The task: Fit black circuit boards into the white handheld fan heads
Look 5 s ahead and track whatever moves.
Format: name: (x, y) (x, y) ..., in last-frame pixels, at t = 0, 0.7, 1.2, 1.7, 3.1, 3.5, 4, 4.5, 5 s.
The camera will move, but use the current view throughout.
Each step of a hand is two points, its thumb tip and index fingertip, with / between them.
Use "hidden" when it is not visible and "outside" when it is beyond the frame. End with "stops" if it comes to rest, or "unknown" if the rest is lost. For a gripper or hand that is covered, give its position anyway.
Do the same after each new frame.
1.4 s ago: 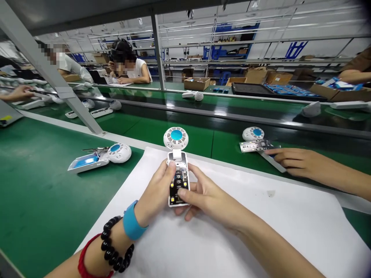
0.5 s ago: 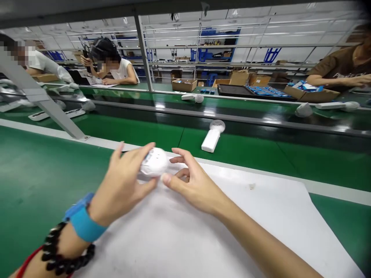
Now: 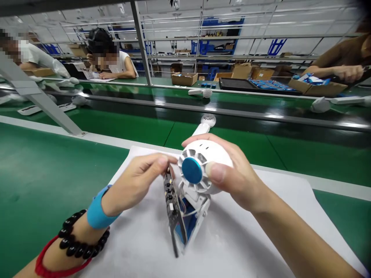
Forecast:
white handheld fan with blue cap: (198, 185) (173, 154) (175, 157) (168, 152) (167, 154) (173, 157) (175, 159) (166, 156) (162, 153)
black circuit board: (173, 208) (171, 171) (170, 180) (145, 194) (153, 191) (159, 192) (159, 197) (154, 192) (156, 188)
left hand: (167, 156)/(174, 167) (168, 156)/(183, 165) (162, 154)/(189, 177) (145, 193)/(176, 168) (152, 183)/(178, 165) (162, 193)/(176, 176) (167, 196)/(180, 169) (156, 193)/(176, 174) (153, 177)/(174, 171)
right hand: (196, 167)/(187, 148) (190, 143)/(190, 148) (185, 154)/(184, 163) (165, 200)/(154, 179) (166, 189)/(156, 183) (173, 195)/(158, 189) (175, 199)/(157, 196) (169, 193)/(158, 183) (166, 176)/(172, 154)

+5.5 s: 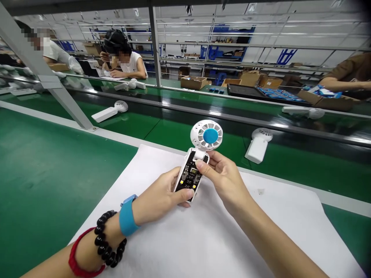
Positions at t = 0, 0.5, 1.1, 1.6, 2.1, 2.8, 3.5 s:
white handheld fan with blue cap: (198, 160) (197, 164) (177, 171) (166, 163) (216, 135) stops
black circuit board: (190, 177) (191, 181) (173, 193) (165, 181) (216, 142) (213, 138) (213, 138)
plain white handheld fan: (259, 145) (259, 145) (259, 145) (259, 145) (259, 145) (191, 128) (181, 125)
left hand: (203, 192)/(195, 181) (201, 186)/(195, 180) (180, 159)/(184, 166) (169, 150)/(175, 156) (174, 160)/(177, 156) (182, 142)/(184, 130) (174, 136)/(171, 128)
right hand: (193, 158)/(193, 154) (189, 160)/(190, 169) (184, 163)/(179, 157) (164, 196)/(162, 184) (213, 150)/(210, 152) (216, 157)/(211, 150) (216, 157)/(210, 153)

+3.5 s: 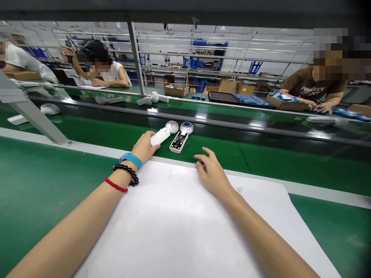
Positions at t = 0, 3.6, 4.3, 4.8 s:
white handheld fan with blue cap: hidden outside (320, 251) (227, 206)
black circuit board: hidden outside (311, 276) (233, 229)
right hand: (199, 162)/(193, 158) (216, 173)/(215, 166) (288, 220)/(288, 204) (230, 192)/(225, 181)

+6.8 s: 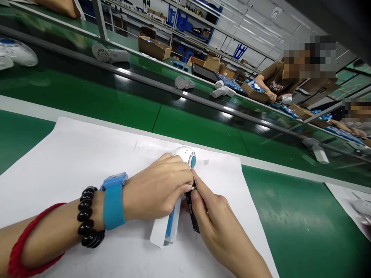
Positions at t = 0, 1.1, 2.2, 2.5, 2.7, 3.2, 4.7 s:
white handheld fan with blue cap: (174, 197) (173, 196) (177, 196) (175, 195) (174, 195) (168, 200) (169, 203)
black circuit board: (192, 207) (195, 197) (200, 209) (194, 207) (193, 202) (191, 214) (192, 208)
left hand: (188, 182)/(184, 195) (186, 183)/(184, 196) (188, 191)/(186, 187) (183, 183)/(176, 193) (182, 183)/(176, 194) (182, 188)/(180, 197) (186, 189)/(182, 200)
right hand: (191, 193)/(184, 171) (189, 191)/(181, 196) (197, 186)/(190, 203) (188, 194)/(186, 203) (188, 196)/(186, 206) (187, 197)/(185, 218) (192, 199)/(187, 216)

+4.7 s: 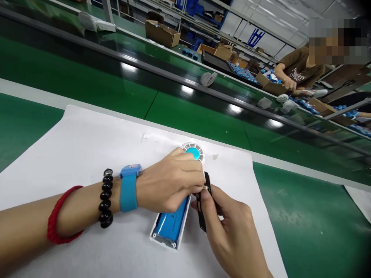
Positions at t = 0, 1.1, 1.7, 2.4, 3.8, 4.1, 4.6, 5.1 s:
white handheld fan with blue cap: (180, 196) (188, 192) (184, 192) (179, 190) (180, 196) (180, 196) (174, 192) (176, 194)
black circuit board: (203, 202) (214, 204) (209, 191) (205, 192) (201, 193) (203, 195) (202, 196) hidden
left hand: (196, 182)/(192, 193) (185, 179)/(189, 183) (190, 182)/(192, 185) (191, 186)/(190, 183) (183, 180)/(183, 192) (189, 183)/(184, 189) (179, 172)/(178, 189) (181, 176)/(177, 191)
right hand: (203, 193)/(196, 209) (209, 183)/(198, 189) (198, 188)/(193, 187) (197, 183)/(195, 196) (197, 196)/(191, 172) (200, 192)/(194, 185) (197, 192)/(191, 185) unknown

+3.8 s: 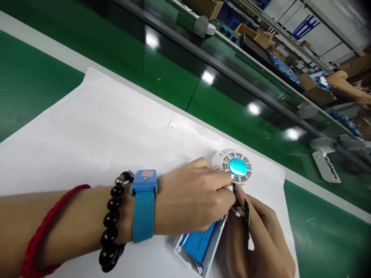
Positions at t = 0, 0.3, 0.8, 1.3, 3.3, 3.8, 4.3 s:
white handheld fan with blue cap: (213, 212) (212, 210) (211, 208) (211, 209) (227, 181) (228, 184) (218, 215)
black circuit board: (245, 218) (247, 221) (247, 222) hidden hidden (262, 246) (255, 233)
left hand: (221, 194)/(215, 206) (227, 198)/(218, 203) (221, 185)/(213, 203) (221, 190)/(209, 204) (227, 200)/(220, 218) (229, 203)/(214, 219) (221, 197)/(214, 213)
right hand: (233, 215)/(235, 188) (240, 213)/(235, 203) (237, 212)/(229, 202) unknown

